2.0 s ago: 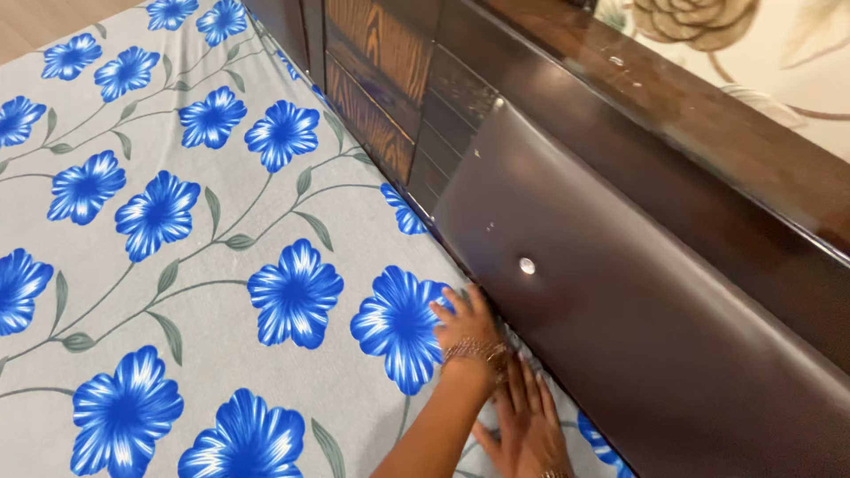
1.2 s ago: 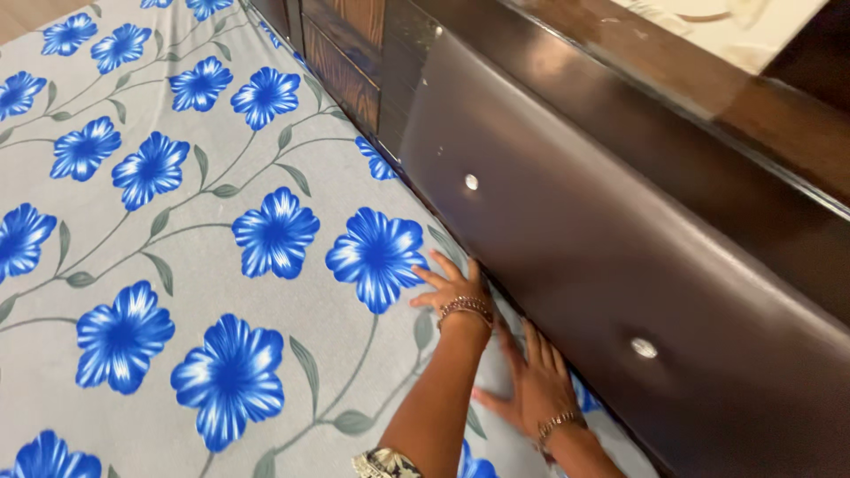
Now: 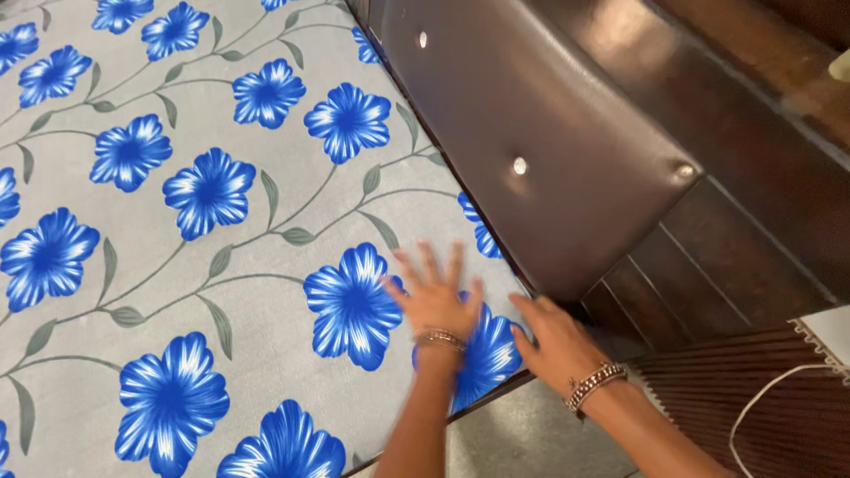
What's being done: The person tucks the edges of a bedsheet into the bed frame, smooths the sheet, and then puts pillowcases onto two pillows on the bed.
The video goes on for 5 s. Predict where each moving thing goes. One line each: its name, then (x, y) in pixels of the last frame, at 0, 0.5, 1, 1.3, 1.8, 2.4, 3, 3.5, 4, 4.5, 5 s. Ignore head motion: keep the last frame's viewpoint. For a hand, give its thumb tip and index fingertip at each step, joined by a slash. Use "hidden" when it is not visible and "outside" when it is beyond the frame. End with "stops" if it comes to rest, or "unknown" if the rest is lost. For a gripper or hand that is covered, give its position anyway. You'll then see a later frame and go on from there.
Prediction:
grey bedsheet with blue flowers: (219, 232) (209, 220) (199, 197) (199, 146) (219, 95) (213, 6) (205, 1) outside outside outside outside
left hand: (476, 280)/(453, 240) (529, 344)/(513, 302) (225, 277)/(194, 250) (317, 210)/(297, 180) (307, 117)/(288, 93) (343, 54)/(342, 28) (367, 55)/(361, 45) (311, 39)/(314, 8) outside (333, 6)/outside outside
right hand: (520, 336)/(519, 300) (473, 291)/(494, 272) (341, 295)/(322, 253) (361, 205)/(370, 166) (349, 137)/(366, 90) (371, 115)/(349, 52) (361, 109)/(346, 65) (355, 87)/(332, 39) (353, 94)/(330, 46) (320, 47)/(324, 37) (291, 5)/outside

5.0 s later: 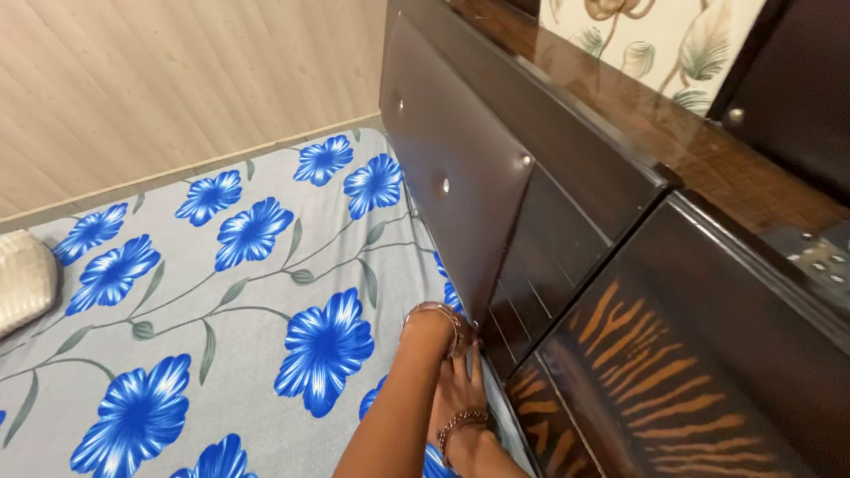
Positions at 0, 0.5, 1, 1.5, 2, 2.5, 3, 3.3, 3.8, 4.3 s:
grey bedsheet with blue flowers: (226, 312) (227, 328) (239, 320) (240, 334) (291, 301) (342, 290) (326, 285) (333, 285) (285, 328) (256, 351)
left hand: (461, 344)/(451, 324) (440, 294)/(436, 296) (450, 292)/(436, 285) (450, 302)/(456, 289) (451, 294)/(439, 257) (443, 271)/(427, 257) (440, 277)/(435, 250) (441, 277)/(431, 251) (464, 321)/(451, 294) (484, 370)/(465, 332)
right hand: (406, 391)/(422, 343) (420, 389)/(426, 350) (402, 410)/(407, 363) (394, 399)/(392, 341) (404, 409)/(448, 341) (391, 390)/(444, 307) (413, 367)/(456, 305) (432, 418)/(468, 349) (450, 392)/(464, 362) (459, 466)/(509, 403)

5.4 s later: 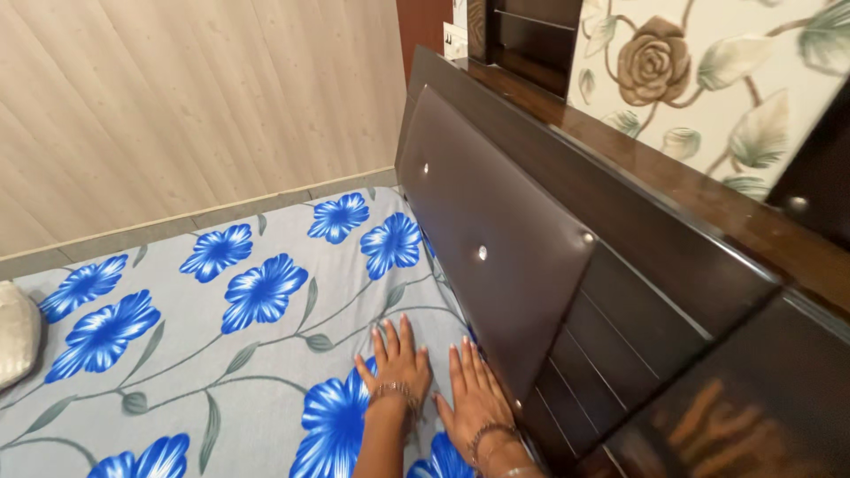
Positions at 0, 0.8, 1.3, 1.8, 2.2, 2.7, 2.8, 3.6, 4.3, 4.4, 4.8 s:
grey bedsheet with blue flowers: (239, 345) (261, 310) (278, 307) (239, 366) (238, 417) outside outside outside outside outside outside
left hand: (425, 349)/(405, 315) (444, 285)/(430, 258) (441, 283)/(437, 268) (479, 347)/(468, 326) (501, 388)/(486, 359) outside outside outside outside outside outside
right hand: (438, 398)/(457, 348) (435, 399)/(456, 354) (458, 383)/(460, 349) (446, 405)/(453, 372) (453, 452)/(462, 409) outside outside outside outside outside outside

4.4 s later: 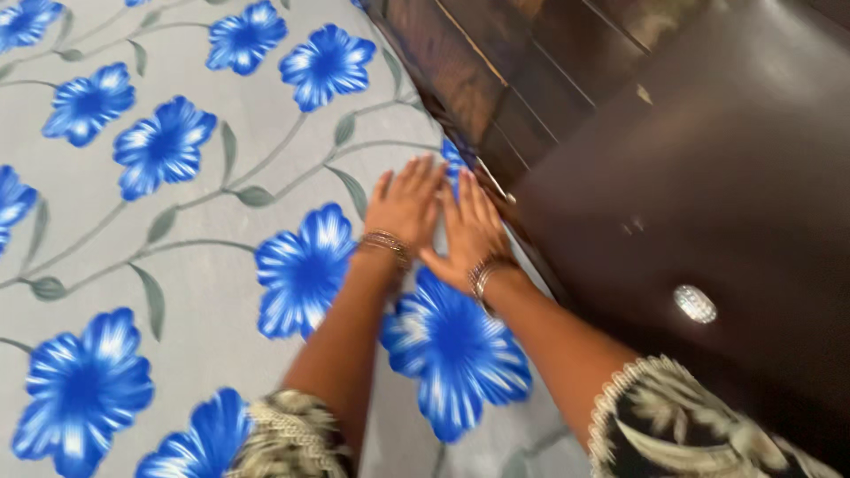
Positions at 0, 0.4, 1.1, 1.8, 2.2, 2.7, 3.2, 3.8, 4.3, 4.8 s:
grey bedsheet with blue flowers: (219, 239) (276, 307) (308, 392) outside outside outside outside outside outside outside
left hand: (437, 203)/(444, 159) (443, 268)/(425, 218) (507, 432)/(499, 378) outside outside outside outside outside outside outside
right hand: (424, 245)/(449, 178) (458, 259)/(489, 221) outside outside outside outside outside outside outside outside

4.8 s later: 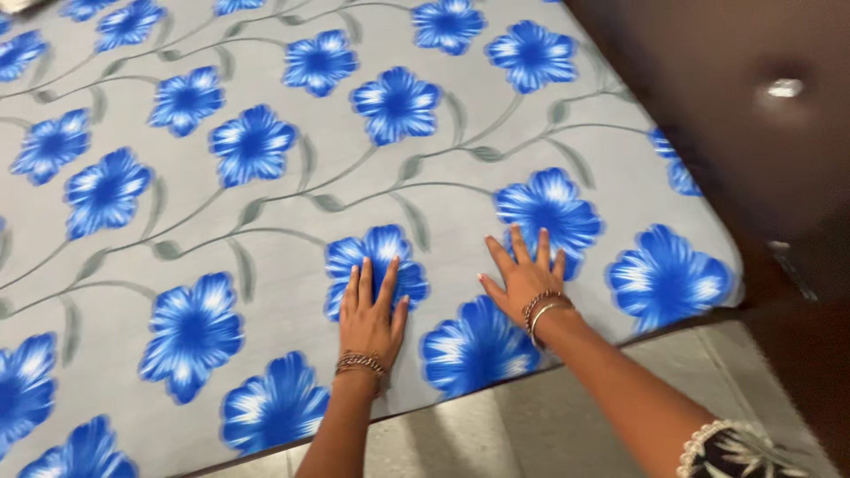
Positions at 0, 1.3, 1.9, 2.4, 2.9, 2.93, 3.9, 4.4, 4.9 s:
grey bedsheet with blue flowers: (325, 212) (54, 293) outside outside outside outside outside outside outside
left hand: (399, 296)/(389, 258) (18, 301)/(0, 272) outside outside outside outside outside outside outside
right hand: (481, 278)/(488, 235) (45, 298)/(23, 261) outside outside outside outside outside outside outside

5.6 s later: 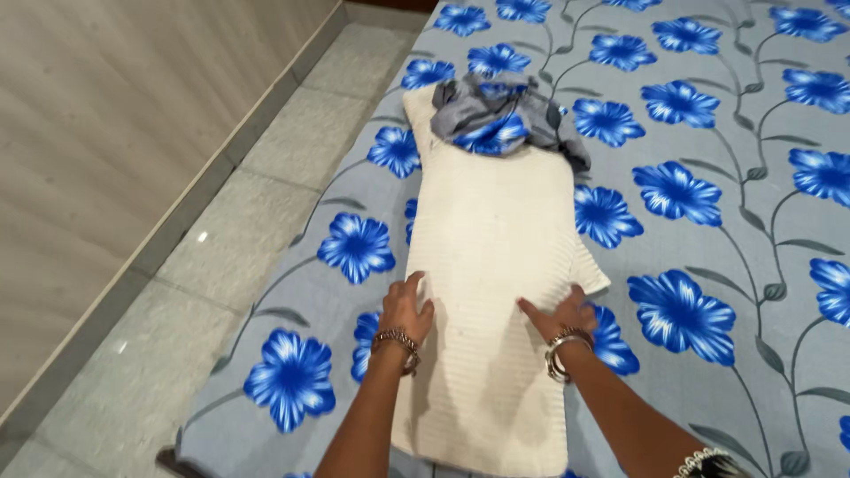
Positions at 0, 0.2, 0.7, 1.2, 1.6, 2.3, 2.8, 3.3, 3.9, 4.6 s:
cream ribbed pillow: (489, 292) (491, 281) (623, 282) (712, 305) (715, 339) stops
cream ribbed pillow: (582, 268) (582, 268) (465, 196) (495, 205) (473, 272) (480, 306) stops
grey pillowcase with blue flowers: (481, 119) (481, 119) (481, 119) (481, 119) (481, 119) (466, 239) (487, 337) (353, 269) (383, 223) (343, 175)
grey pillowcase with blue flowers: (552, 126) (552, 126) (552, 126) (552, 126) (540, 227) (635, 242) stops
left hand: (430, 303)/(419, 272) (428, 271)/(399, 268) (496, 251)/(497, 246) (517, 269)/(536, 251) (486, 396)/(492, 389) (502, 280)/(500, 263) (478, 266)/(481, 282) (341, 192)/(348, 193) (346, 144)/(348, 115) (374, 79)/(382, 91)
right hand: (520, 308)/(580, 290) (523, 288)/(562, 297) (690, 316)/(699, 324) (675, 318)/(684, 291) (515, 272)/(493, 210) (624, 303)/(623, 269) (507, 332)/(502, 270) (426, 242)/(437, 213) (388, 123)/(409, 136) (328, 71)/(304, 73)

